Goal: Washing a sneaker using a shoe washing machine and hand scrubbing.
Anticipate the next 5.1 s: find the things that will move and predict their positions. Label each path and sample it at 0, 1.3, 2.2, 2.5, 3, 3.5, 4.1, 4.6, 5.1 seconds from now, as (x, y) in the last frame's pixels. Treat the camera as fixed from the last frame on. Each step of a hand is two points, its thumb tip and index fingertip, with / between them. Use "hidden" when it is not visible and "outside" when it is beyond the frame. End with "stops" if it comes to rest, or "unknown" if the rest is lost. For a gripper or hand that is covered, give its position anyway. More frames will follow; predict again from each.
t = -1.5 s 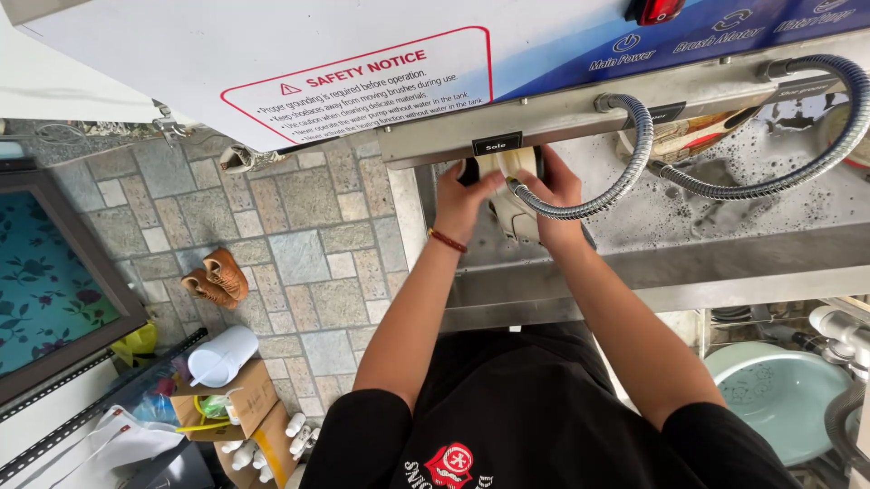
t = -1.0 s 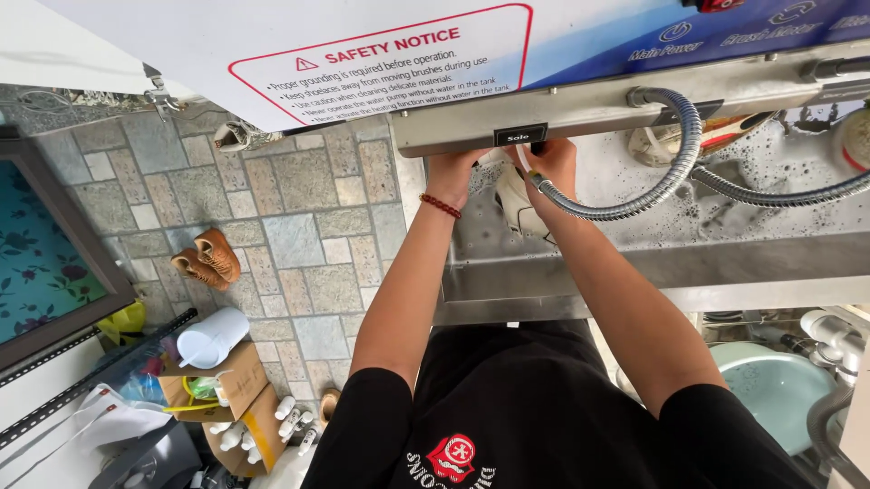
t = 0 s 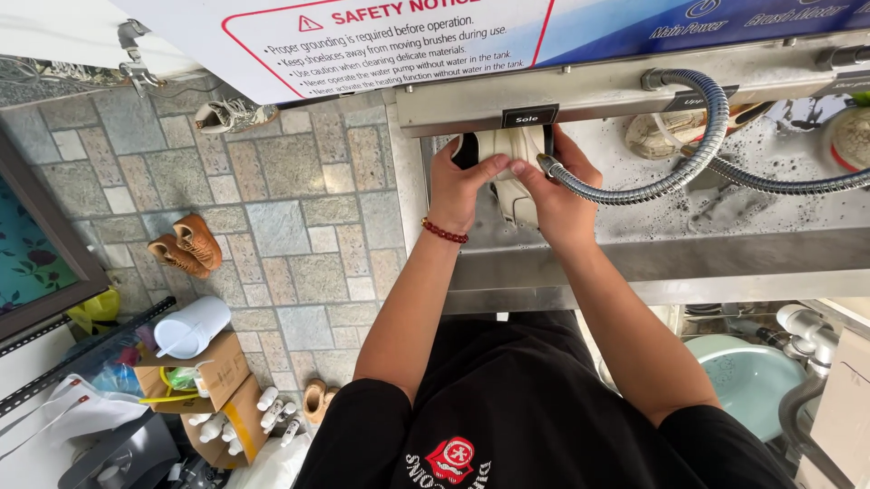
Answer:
cream sneaker with black sole: (511, 163) (490, 174) (497, 172) (497, 161) (509, 153) (503, 177) (503, 185) (500, 188) (518, 188)
left hand: (504, 157)/(494, 135) (526, 152)/(510, 148) (530, 174)/(522, 168) (534, 178)/(519, 189) (500, 187)/(505, 182) (490, 120)/(497, 122) (501, 131)/(503, 141) (506, 135)/(506, 134) (506, 154)/(503, 126)
right hand: (517, 161)/(536, 123) (571, 108)/(548, 108) (570, 125)/(543, 124) (546, 197)/(563, 122) (547, 157)/(557, 130) (559, 133)/(554, 145) (557, 145)/(551, 162) (566, 156)/(564, 172) (564, 157)/(569, 148)

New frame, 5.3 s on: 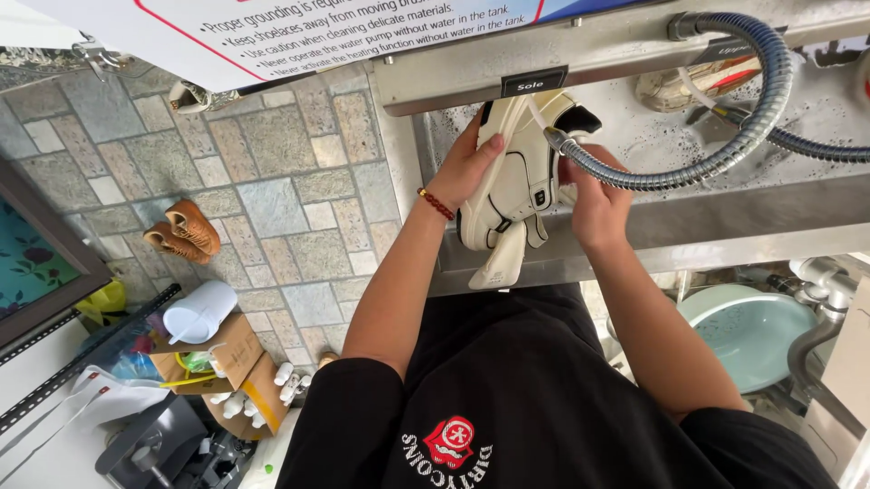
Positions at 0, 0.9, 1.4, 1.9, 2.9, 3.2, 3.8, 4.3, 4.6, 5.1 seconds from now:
cream sneaker with black sole: (519, 166) (500, 155) (515, 155) (508, 152) (520, 152) (522, 158) (515, 146) (519, 153) (536, 159) (572, 126)
left hand: (501, 136)/(496, 103) (506, 102)/(511, 100) (532, 113)/(520, 101) (495, 104)/(497, 97) (500, 134)/(496, 93) (507, 120)/(506, 91) (494, 107)/(495, 91) (492, 127)/(494, 99) (511, 152)/(505, 106) (528, 200)/(528, 133)
right hand: (571, 156)/(570, 160) (545, 115)/(535, 99) (549, 114)/(546, 91) (554, 102)/(551, 82) (538, 177)/(536, 139) (550, 131)/(551, 102) (552, 95)/(547, 78) (555, 114)/(551, 86) (569, 149)/(565, 124) (610, 133)/(605, 123)

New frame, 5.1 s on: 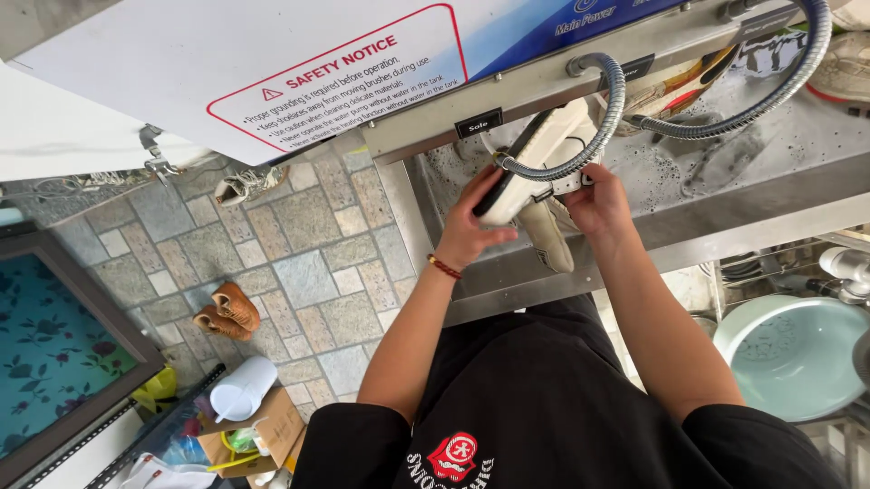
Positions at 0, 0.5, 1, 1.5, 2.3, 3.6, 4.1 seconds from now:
cream sneaker with black sole: (544, 160) (548, 160) (541, 166) (549, 177) (548, 176) (542, 161) (618, 181)
left hand: (512, 227)/(503, 171) (502, 132)/(490, 120) (461, 133)/(459, 118) (471, 150)/(463, 122) (477, 158)/(472, 132) (451, 158)/(440, 132) (536, 217)/(530, 179)
right hand: (583, 162)/(578, 155) (560, 178)/(554, 163) (534, 186)/(525, 170) (544, 206)/(536, 189) (553, 207)/(544, 193) (553, 194)/(540, 174) (629, 221)/(612, 207)

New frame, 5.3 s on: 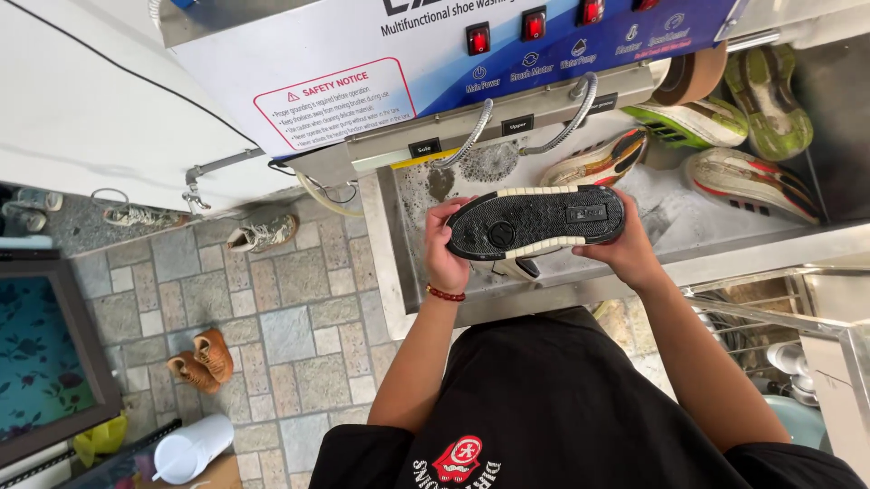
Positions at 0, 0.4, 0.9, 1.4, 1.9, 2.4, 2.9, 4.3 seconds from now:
cream sneaker with black sole: (536, 223) (587, 207) (624, 173) (627, 161) (627, 154) (622, 158) (621, 163) (631, 167)
left hand: (449, 229)/(458, 210) (501, 187)/(509, 181) (536, 164)/(546, 155) (540, 166)/(545, 158) (561, 158)/(554, 154) (562, 183)/(543, 166) (563, 167)/(552, 161) (546, 184)/(544, 182)
right hand: (576, 250)/(602, 192) (626, 234)/(653, 191) (664, 177)/(673, 147) (667, 148)/(666, 128) (670, 138)/(664, 125) (673, 161)/(660, 128) (666, 148)/(655, 136) (679, 145)/(667, 127)

